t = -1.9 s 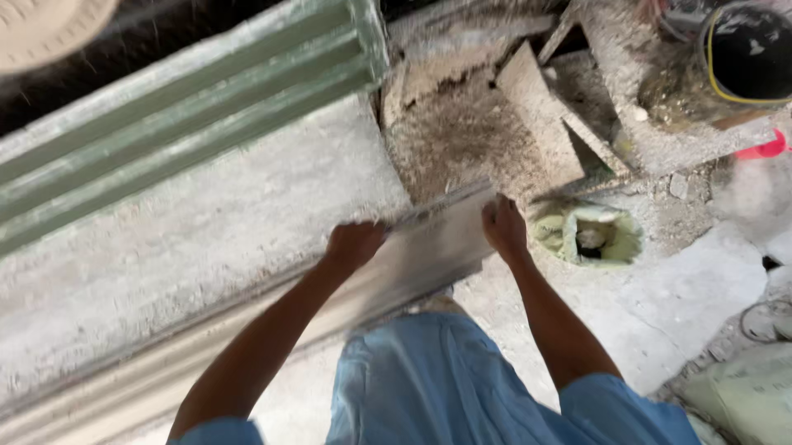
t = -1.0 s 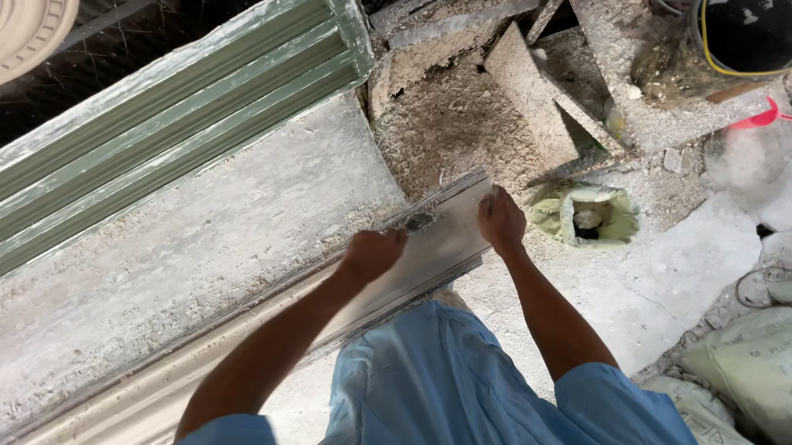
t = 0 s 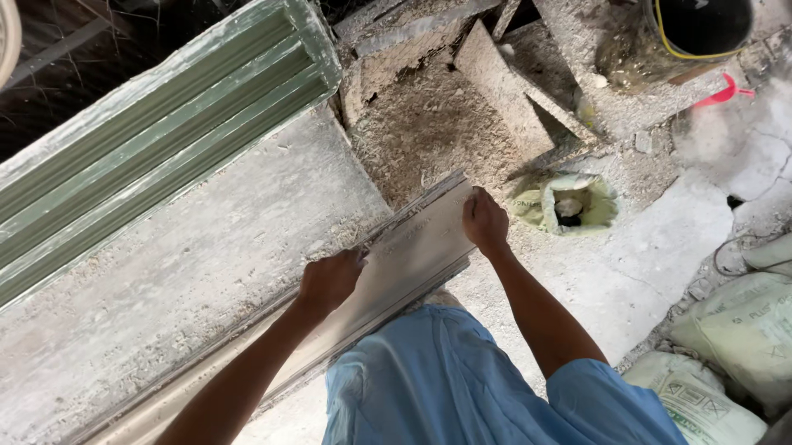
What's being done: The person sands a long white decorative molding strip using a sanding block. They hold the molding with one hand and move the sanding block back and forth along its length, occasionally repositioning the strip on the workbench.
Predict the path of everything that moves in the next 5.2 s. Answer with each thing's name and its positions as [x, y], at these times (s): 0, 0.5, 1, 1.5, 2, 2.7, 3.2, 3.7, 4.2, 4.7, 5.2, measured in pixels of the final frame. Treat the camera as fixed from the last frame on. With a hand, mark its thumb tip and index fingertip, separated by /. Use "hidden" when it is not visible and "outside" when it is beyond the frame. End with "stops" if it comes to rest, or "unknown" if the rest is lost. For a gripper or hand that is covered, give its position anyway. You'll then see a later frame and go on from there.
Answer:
long white plaster molding strip: [297, 334] [320, 323] [333, 312] [343, 308] [339, 306] [353, 302] [344, 302] [339, 300] [341, 294] [320, 300] [325, 306]
metal putty knife with purple handle: [361, 253] [379, 227] [398, 214] [405, 215] [402, 208] [442, 194] [425, 196] [420, 194] [428, 190] [442, 178] [453, 171]
left hand: [365, 264]/[357, 257] [370, 240]/[373, 230] [395, 223]/[395, 217] [387, 230]/[394, 221] [397, 219]/[402, 209] [416, 216]/[421, 206] [415, 207]/[420, 200] [401, 215]/[403, 197] [416, 206]/[416, 193] [425, 196]/[426, 189] [442, 183]/[441, 179]

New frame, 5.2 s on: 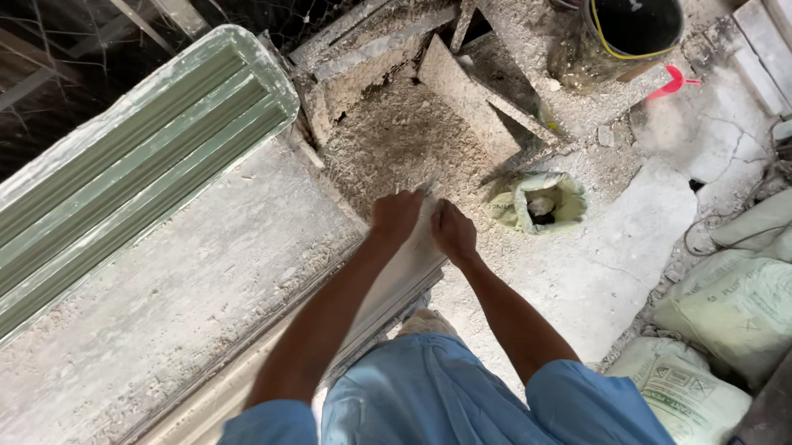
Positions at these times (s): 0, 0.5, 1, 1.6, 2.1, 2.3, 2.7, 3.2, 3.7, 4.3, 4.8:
long white plaster molding strip: [303, 334] [295, 342] [283, 342] [283, 343] [282, 346] [275, 353] [262, 354] [241, 354] [255, 347] [259, 340] [244, 340]
metal putty knife with purple handle: [423, 192] [392, 231] [379, 241] [404, 222] [409, 223] [417, 206] [409, 212] [350, 236] [345, 208] [324, 188] [258, 241]
left hand: [413, 204]/[413, 200] [374, 262]/[378, 244] [374, 254]/[378, 239] [395, 246]/[398, 227] [402, 237]/[400, 237] [397, 236]/[397, 229] [392, 239]/[394, 227] [343, 249]/[341, 243] [331, 220]/[343, 203] [312, 205]/[310, 205] [256, 272]/[251, 251]
right hand: [436, 210]/[440, 202] [434, 214]/[439, 204] [434, 211]/[439, 202] [430, 211]/[434, 202] [426, 220]/[432, 210] [426, 221]/[430, 218] [430, 217]/[437, 208] [438, 216]/[443, 211] [438, 216]/[443, 208] [439, 218]/[445, 208] [440, 201]/[449, 190]

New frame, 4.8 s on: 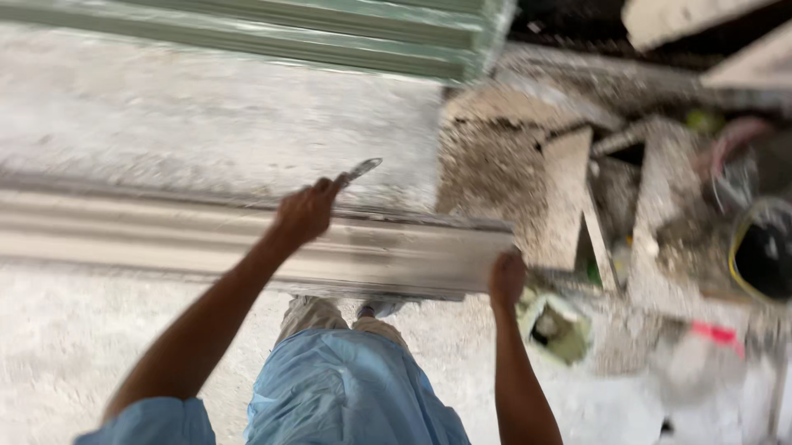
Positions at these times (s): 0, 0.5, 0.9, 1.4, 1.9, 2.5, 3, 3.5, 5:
long white plaster molding strip: [254, 241] [167, 209] outside outside stops
metal putty knife with purple handle: [353, 174] [78, 340] outside outside outside outside outside outside outside
left hand: [331, 198]/[340, 178] [100, 367]/[65, 345] outside outside outside outside outside outside outside
right hand: [507, 252]/[514, 247] [375, 251]/[392, 253] [88, 299]/[105, 291] outside outside outside outside outside outside

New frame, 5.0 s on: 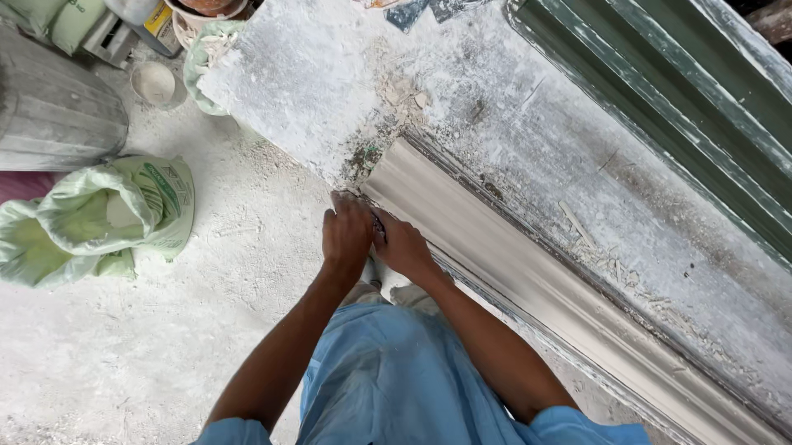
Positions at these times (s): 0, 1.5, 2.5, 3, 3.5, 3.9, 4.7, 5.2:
metal putty knife with purple handle: [375, 224] [411, 264] [430, 253] [358, 251] [393, 216] [408, 224] [441, 246] [408, 223]
left hand: [380, 247]/[372, 217] [407, 268]/[393, 241] [403, 269]/[401, 238] [370, 270]/[380, 269] [377, 243]/[363, 225] [383, 220]/[402, 213] [412, 233]/[435, 236] [393, 208]/[408, 207]
right hand: [389, 241]/[385, 218] [408, 271]/[404, 247] [429, 259]/[425, 244] [375, 295]/[375, 264] [510, 364]/[508, 351] [491, 310]/[530, 324] [479, 290]/[519, 315] [482, 291]/[518, 314]

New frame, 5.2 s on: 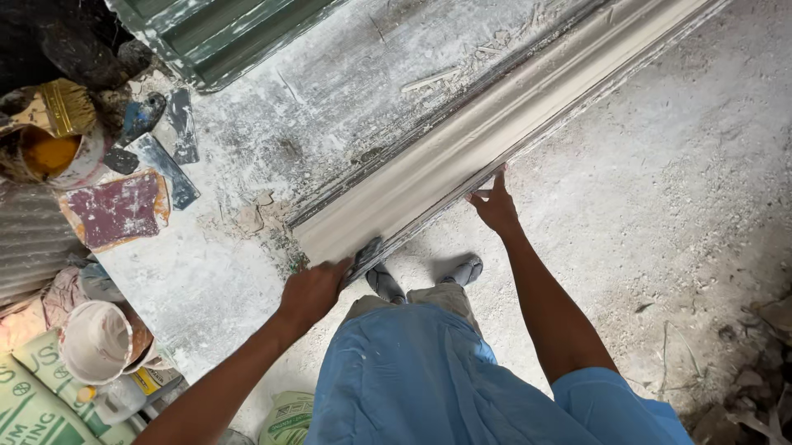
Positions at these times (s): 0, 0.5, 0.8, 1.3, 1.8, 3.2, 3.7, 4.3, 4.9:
long white plaster molding strip: [489, 133] [480, 136] [482, 132] [480, 140] [479, 158] [451, 148] [448, 149] [458, 140] [458, 140]
metal putty knife with purple handle: [359, 263] [376, 246] [368, 254] [381, 256] [304, 249] [253, 237] [265, 249] [376, 271] [371, 275]
left hand: [339, 274]/[345, 257] [368, 257]/[376, 239] [357, 260]/[359, 248] [367, 258]/[374, 244] [313, 272]/[305, 267] [277, 255]/[270, 259] [278, 255]/[270, 253] [356, 302]/[367, 284] [356, 307]/[358, 286]
right hand: [466, 194]/[506, 164] [465, 192]/[501, 164] [468, 196]/[502, 169] [469, 198]/[501, 172] [461, 211]/[476, 205] [391, 229]/[385, 233] [427, 222]/[433, 216] [465, 217]/[471, 192] [492, 192]/[497, 173]

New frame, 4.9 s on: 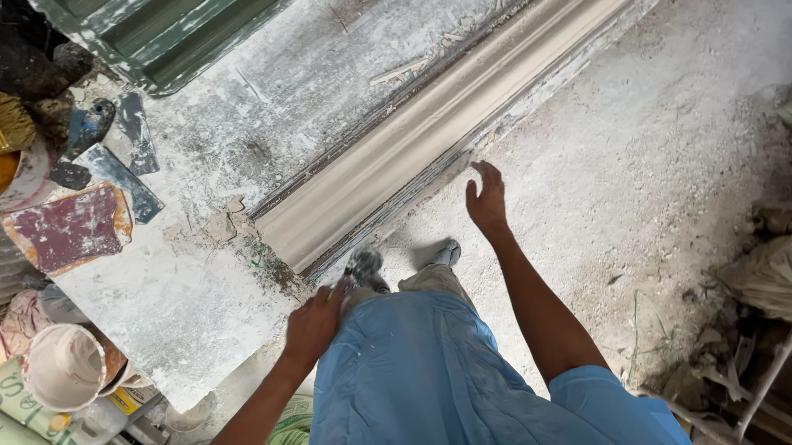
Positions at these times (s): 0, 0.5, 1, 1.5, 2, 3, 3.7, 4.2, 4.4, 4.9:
long white plaster molding strip: [439, 124] [486, 90] [475, 77] [452, 91] stops
metal putty knife with purple handle: [355, 272] [250, 244] [307, 208] [373, 255] [380, 244] [216, 219] [297, 215] [307, 219] [317, 194] [330, 186]
left hand: [342, 305]/[343, 284] [283, 244]/[256, 257] [312, 245]/[299, 243] [359, 284]/[370, 265] [364, 265]/[381, 250] [241, 230]/[231, 243] [290, 245]/[280, 230] [294, 235]/[304, 220] [306, 206]/[310, 197] [313, 197]/[319, 191]
right hand: [471, 182]/[475, 164] [465, 152]/[483, 117] [467, 137]/[481, 108] [474, 202]/[465, 205] [481, 208]/[458, 214] [488, 184]/[487, 177] [398, 183]/[432, 147] [392, 184]/[433, 150] stops

